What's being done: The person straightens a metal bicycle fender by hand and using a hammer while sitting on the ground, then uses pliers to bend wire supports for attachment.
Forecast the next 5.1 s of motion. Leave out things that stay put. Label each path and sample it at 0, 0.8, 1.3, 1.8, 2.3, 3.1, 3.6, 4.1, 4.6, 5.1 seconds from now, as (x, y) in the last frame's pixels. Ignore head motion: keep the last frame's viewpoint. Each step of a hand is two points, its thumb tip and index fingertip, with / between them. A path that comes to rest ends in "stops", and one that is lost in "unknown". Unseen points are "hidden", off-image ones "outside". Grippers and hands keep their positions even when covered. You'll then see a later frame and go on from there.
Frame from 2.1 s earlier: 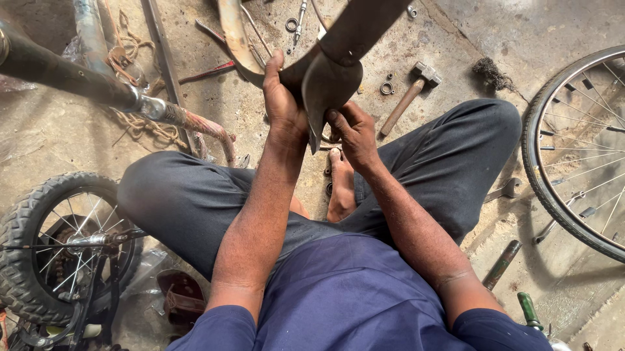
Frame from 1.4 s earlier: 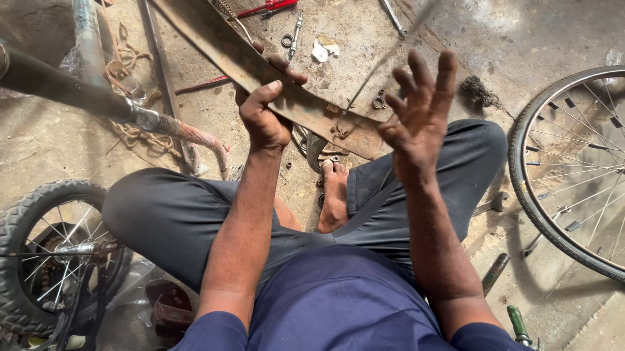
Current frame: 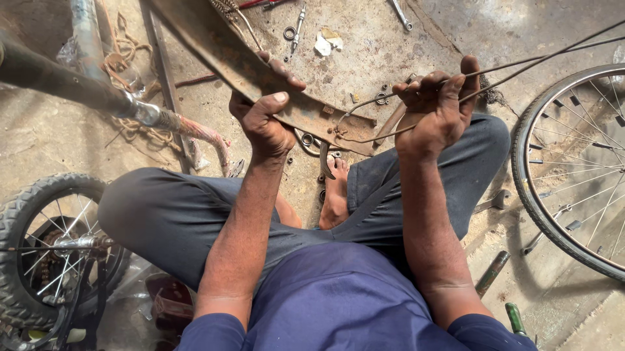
curved rusty metal bicycle fender: (244, 70) (207, 63) (236, 78) (196, 71) (231, 77) (216, 80) (164, 78) (213, 63) (273, 63) (195, 55)
U-shaped wire fender support: (469, 83) (438, 76) (395, 63) (446, 81) (409, 69) (438, 86) (445, 81) (410, 49) (398, 74) (470, 88)
left hand: (280, 99)/(265, 54) (222, 42)/(209, 15) (266, 89)/(244, 52) (227, 76)/(202, 37) (257, 85)/(243, 62) (259, 92)/(241, 68) (205, 78)/(197, 69) (231, 66)/(219, 36) (289, 68)/(281, 51) (214, 60)/(227, 63)
right hand: (464, 82)/(469, 58) (411, 89)/(416, 54) (380, 66)/(366, 59) (465, 60)/(449, 63) (429, 38)/(419, 37) (448, 73)/(435, 72) (460, 66)/(452, 67) (429, 53)/(417, 41) (437, 62)/(421, 66) (500, 45)/(486, 44)

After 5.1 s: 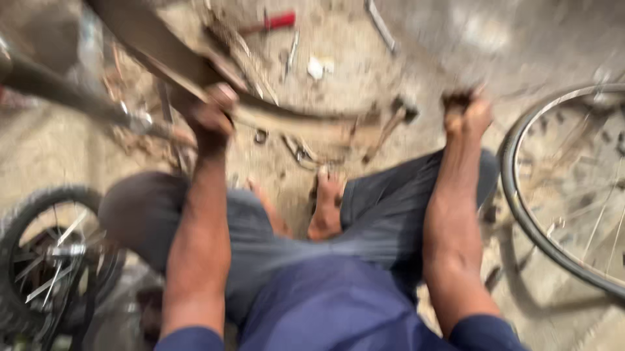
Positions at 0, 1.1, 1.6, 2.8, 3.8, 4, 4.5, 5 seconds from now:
curved rusty metal bicycle fender: (200, 78) (257, 113) (280, 90) stops
U-shaped wire fender support: (459, 107) (415, 85) (348, 98) (312, 118) (310, 107) (316, 103) (288, 107) (291, 107)
left hand: (218, 83)/(229, 86) (295, 114)/(294, 122) (327, 117)/(337, 116) (287, 115)/(296, 109) (280, 122)/(292, 124) (283, 120)/(297, 121) (267, 117)/(272, 102) (268, 125)/(276, 122)
right hand: (485, 68)/(471, 67) (436, 51)/(415, 52) (394, 47)/(378, 35) (342, 100)/(341, 81) (330, 130)/(327, 120) (329, 130)/(330, 114) (311, 148)/(304, 131) (310, 143)/(306, 126)

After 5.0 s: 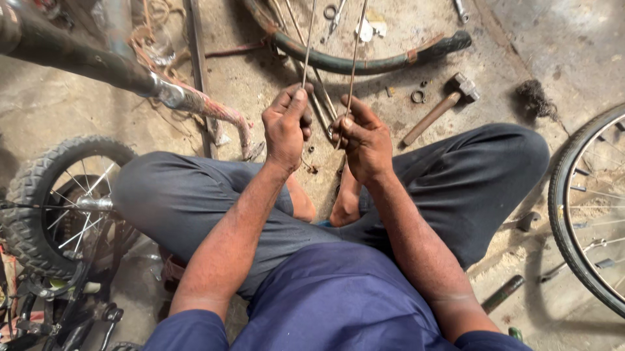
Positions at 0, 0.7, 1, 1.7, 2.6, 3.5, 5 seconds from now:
U-shaped wire fender support: (329, 73) (330, 78) (324, 70) (302, 86) (303, 85) (254, 76) (320, 117)
left hand: (300, 92)/(309, 88) (304, 93)/(312, 85) (303, 88)/(301, 77) (316, 98)/(315, 62) (314, 98)/(314, 58) (161, 35)/(188, 3) (281, 66)/(303, 90)
right hand: (345, 119)/(343, 96) (347, 113)/(344, 89) (343, 114)/(341, 90) (357, 106)/(350, 102) (371, 101)/(348, 108) (330, 136)/(326, 123) (319, 136)/(309, 164)

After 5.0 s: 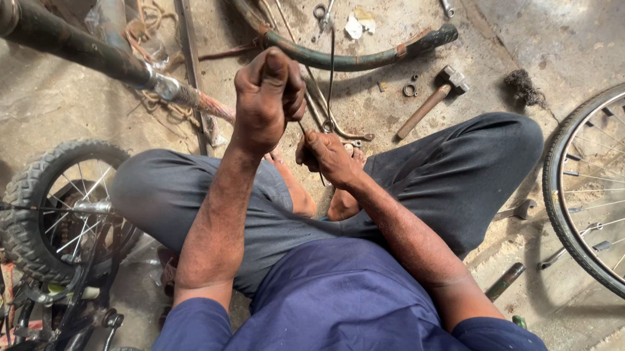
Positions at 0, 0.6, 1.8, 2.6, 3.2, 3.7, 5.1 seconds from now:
U-shaped wire fender support: (311, 112) (303, 110) (287, 89) (300, 68) (291, 100) (305, 104) (305, 113)
left hand: (270, 61)/(292, 85) (282, 57)/(294, 85) (201, 22)/(222, 25) (203, 28)/(217, 10) (195, 27)/(231, 35) (253, 53)/(282, 73) (308, 88)/(309, 109)
right hand: (310, 132)/(302, 162) (302, 133)/(299, 167) (330, 107)/(322, 114) (345, 115)/(343, 122) (315, 132)/(307, 147) (309, 131)/(293, 155) (300, 142)/(297, 169)

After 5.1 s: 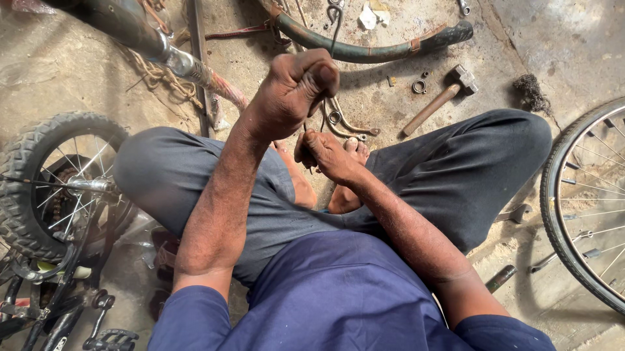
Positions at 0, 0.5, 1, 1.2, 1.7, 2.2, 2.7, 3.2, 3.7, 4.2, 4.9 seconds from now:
U-shaped wire fender support: (317, 102) (321, 86) (330, 85) (356, 91) (326, 99) (286, 94) (270, 99) (275, 101) (319, 114) (342, 63) (279, 19)
left hand: (329, 76)/(325, 98) (320, 47)/(347, 45) (349, 89)/(357, 83) (370, 101)/(378, 98) (366, 99)/(371, 106) (293, 40)/(304, 37) (261, 37)/(280, 40) (267, 43)/(281, 39) (334, 81)/(343, 68) (360, 11)/outside outside
right hand: (308, 133)/(301, 161) (328, 112)/(305, 142) (382, 73)/(372, 66) (416, 48)/(396, 45) (492, 58)/(458, 55) (548, 172)/(545, 170) (408, 205)/(407, 213) (457, 171)/(457, 174) (476, 112)/(479, 112) (475, 112)/(479, 107) (266, 134)/(262, 125)

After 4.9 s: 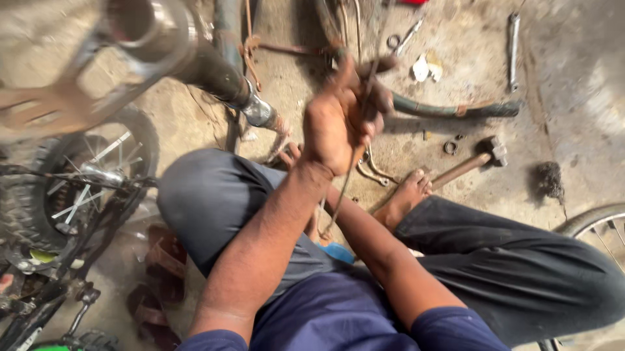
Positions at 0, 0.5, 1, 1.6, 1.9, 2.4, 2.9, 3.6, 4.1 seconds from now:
U-shaped wire fender support: (361, 112) (354, 115) (394, 120) (403, 134) (411, 137) (426, 152) (427, 157) (424, 149) (405, 145)
metal pliers: hidden hidden (428, 158) (478, 184) (499, 175) (507, 167) (495, 165) (474, 154) (456, 145)
left hand: (344, 63)/(391, 64) (357, 62)/(383, 59) (438, 123)/(455, 111) (429, 147)/(457, 122) (425, 156)/(453, 129) (439, 167)/(456, 147) (436, 161)/(458, 140) (438, 158)/(455, 135) (428, 150)/(436, 133)
right hand: (288, 163)/(286, 152) (303, 161)/(300, 148) (408, 164)/(409, 147) (458, 181)/(443, 165) (463, 180)/(470, 151) (474, 168)/(492, 145) (463, 168)/(486, 139) (451, 152)/(452, 150) (440, 145)/(454, 125)

